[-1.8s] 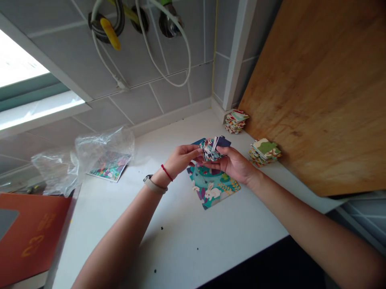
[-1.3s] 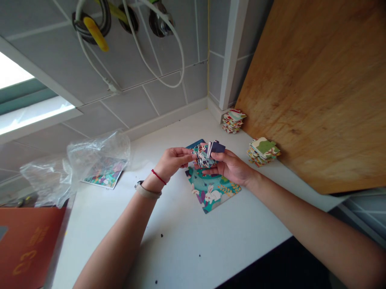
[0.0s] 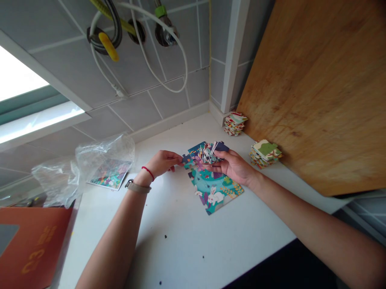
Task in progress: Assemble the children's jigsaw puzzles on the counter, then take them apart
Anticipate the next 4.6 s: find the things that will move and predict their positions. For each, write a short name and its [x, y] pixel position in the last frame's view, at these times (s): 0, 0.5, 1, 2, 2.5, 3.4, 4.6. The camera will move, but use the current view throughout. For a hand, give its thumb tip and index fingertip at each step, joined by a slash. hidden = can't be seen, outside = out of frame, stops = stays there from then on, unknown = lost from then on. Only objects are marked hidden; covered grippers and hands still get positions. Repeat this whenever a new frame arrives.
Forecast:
dark blue puzzle piece with yellow streaks: hidden hidden hidden [197, 157] [193, 157] [185, 155] hidden
left hand: [185, 161]/[183, 162] [187, 164]/[182, 166] [190, 172]/[191, 161] [201, 157]/[200, 159] [203, 165]/[200, 151] [185, 155]/[180, 151] [201, 158]/[201, 161]
right hand: [213, 153]/[209, 148] [213, 153]/[209, 148] [213, 153]/[209, 149] [211, 158]/[204, 153] [211, 159]/[205, 153] [214, 152]/[212, 148] [211, 159]/[204, 154]

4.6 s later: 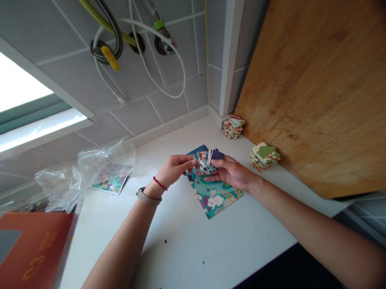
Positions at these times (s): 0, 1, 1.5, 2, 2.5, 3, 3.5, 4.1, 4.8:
stack of puzzle pieces with dark blue top: [209, 161] [210, 158] [212, 160] [211, 160] [211, 161] [209, 162] [201, 175] [198, 184] [200, 175]
puzzle piece with purple leaves: [197, 162] [191, 207] [191, 207] [198, 210] [199, 210] [200, 214] stops
teal puzzle piece with rabbit ears: hidden hidden hidden hidden hidden hidden hidden [179, 194] [188, 196]
left hand: [200, 161]/[200, 165] [189, 213]/[185, 204] [188, 217]/[191, 209] [196, 229]/[201, 221] [198, 228]/[207, 216] [201, 219]/[208, 215] [178, 194]/[182, 185] [178, 199]/[180, 184] [185, 201]/[187, 195]
right hand: [209, 162]/[203, 157] [210, 160]/[209, 158] [211, 160]/[209, 157] [211, 161]/[209, 158] [211, 160]/[209, 158] [210, 162]/[207, 159] [203, 177]/[195, 171] [198, 187]/[193, 179] [201, 175]/[198, 171]

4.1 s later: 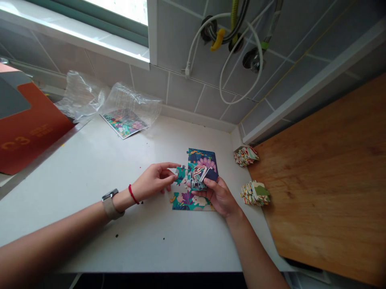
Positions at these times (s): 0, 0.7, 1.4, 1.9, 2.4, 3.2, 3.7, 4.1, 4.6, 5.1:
stack of puzzle pieces with dark blue top: [203, 177] [207, 172] [208, 172] [208, 172] [208, 172] [208, 172] [207, 173] [196, 183] [200, 178] [202, 176]
teal puzzle piece with rabbit ears: [180, 174] [184, 181] [181, 180] [181, 183] [181, 185] stops
navy and teal puzzle piece: hidden hidden hidden hidden hidden hidden hidden [185, 180] [188, 174] [183, 170]
left hand: [179, 177]/[182, 168] [179, 183]/[180, 180] [176, 186]/[174, 186] [178, 189]/[174, 188] [178, 193]/[173, 193] [181, 197]/[184, 191] [183, 190]/[185, 187] [186, 183]/[190, 178] [186, 173]/[185, 173] [181, 166]/[178, 171]
right hand: [203, 179]/[199, 171] [209, 173]/[206, 168] [210, 173]/[207, 167] [210, 172]/[207, 168] [210, 172]/[207, 167] [210, 172]/[207, 168] [209, 174]/[205, 168] [197, 184]/[191, 172] [202, 179]/[198, 171] [203, 177]/[200, 171]

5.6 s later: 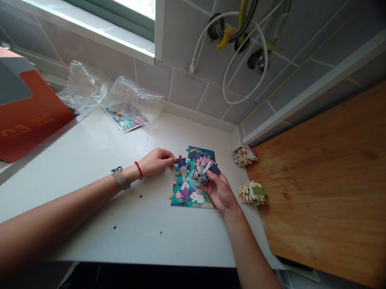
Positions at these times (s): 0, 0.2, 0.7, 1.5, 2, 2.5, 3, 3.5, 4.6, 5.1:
dark puzzle piece with orange marks: hidden hidden hidden hidden hidden hidden [188, 173] [182, 159] stops
left hand: [178, 160]/[174, 168] [178, 162]/[174, 169] [177, 162]/[173, 169] [178, 183]/[185, 177] [179, 182]/[187, 177] [179, 181]/[186, 177] [189, 172]/[186, 176] [179, 156]/[177, 160] [186, 157]/[186, 155] [182, 166]/[186, 164]
right hand: [207, 171]/[204, 168] [207, 171]/[205, 167] [207, 171]/[205, 167] [208, 171]/[206, 166] [208, 171]/[205, 166] [208, 171]/[206, 167] [201, 177]/[196, 169] [205, 174]/[200, 167] [207, 173]/[203, 162] [208, 173]/[205, 165]

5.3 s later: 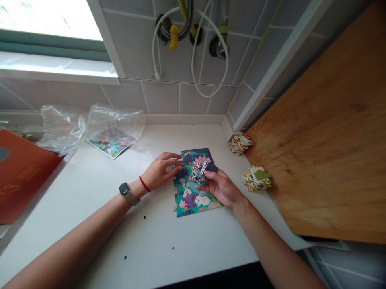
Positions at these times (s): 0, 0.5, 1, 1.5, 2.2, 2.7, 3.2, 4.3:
stack of puzzle pieces with dark blue top: [203, 170] [201, 170] [202, 169] [203, 167] [202, 167] [204, 166] [207, 164] [203, 168]
dark puzzle piece with green foliage: hidden [190, 169] [183, 163] [176, 154] [176, 154] [178, 154] hidden [187, 152]
left hand: [182, 167]/[184, 167] [191, 174]/[192, 171] [181, 165]/[180, 160] [174, 154]/[173, 150] [171, 153]/[170, 154] [178, 162]/[182, 159] [180, 182]/[184, 159] [193, 164]/[193, 163]
right hand: [204, 172]/[199, 166] [202, 173]/[199, 168] [204, 172]/[201, 166] [205, 170]/[203, 165] [205, 170]/[202, 165] [206, 170]/[203, 165] [209, 166]/[208, 162] [205, 170]/[201, 164]

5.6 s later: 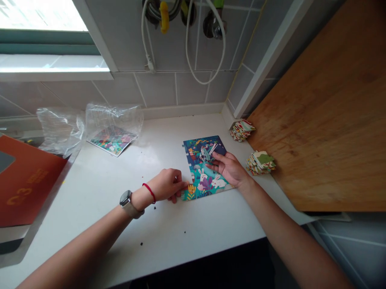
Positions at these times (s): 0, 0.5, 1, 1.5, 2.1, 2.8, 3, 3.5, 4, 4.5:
stack of puzzle pieces with dark blue top: [210, 153] [212, 154] [204, 165] [204, 166] [203, 165] [211, 154] [210, 154] [210, 155] [203, 166] [205, 162]
orange and brown puzzle piece: hidden hidden [193, 168] [194, 166] [188, 165] [187, 178] [187, 177] [187, 178] stops
left hand: [190, 186]/[180, 188] [196, 182]/[185, 186] [195, 168]/[193, 170] [197, 171]/[194, 166] [191, 165]/[184, 166] [185, 174]/[179, 177] [183, 172]/[181, 176] [182, 179]/[183, 173] [194, 169]/[194, 169] [193, 170]/[191, 169]
right hand: [212, 153]/[213, 151] [212, 154]/[212, 151] [206, 165]/[200, 162] [206, 170]/[199, 166] [207, 169]/[200, 164] [210, 156]/[209, 153] [210, 156]/[209, 153] [210, 156]/[209, 153] [205, 168]/[199, 164] [207, 164]/[200, 160]

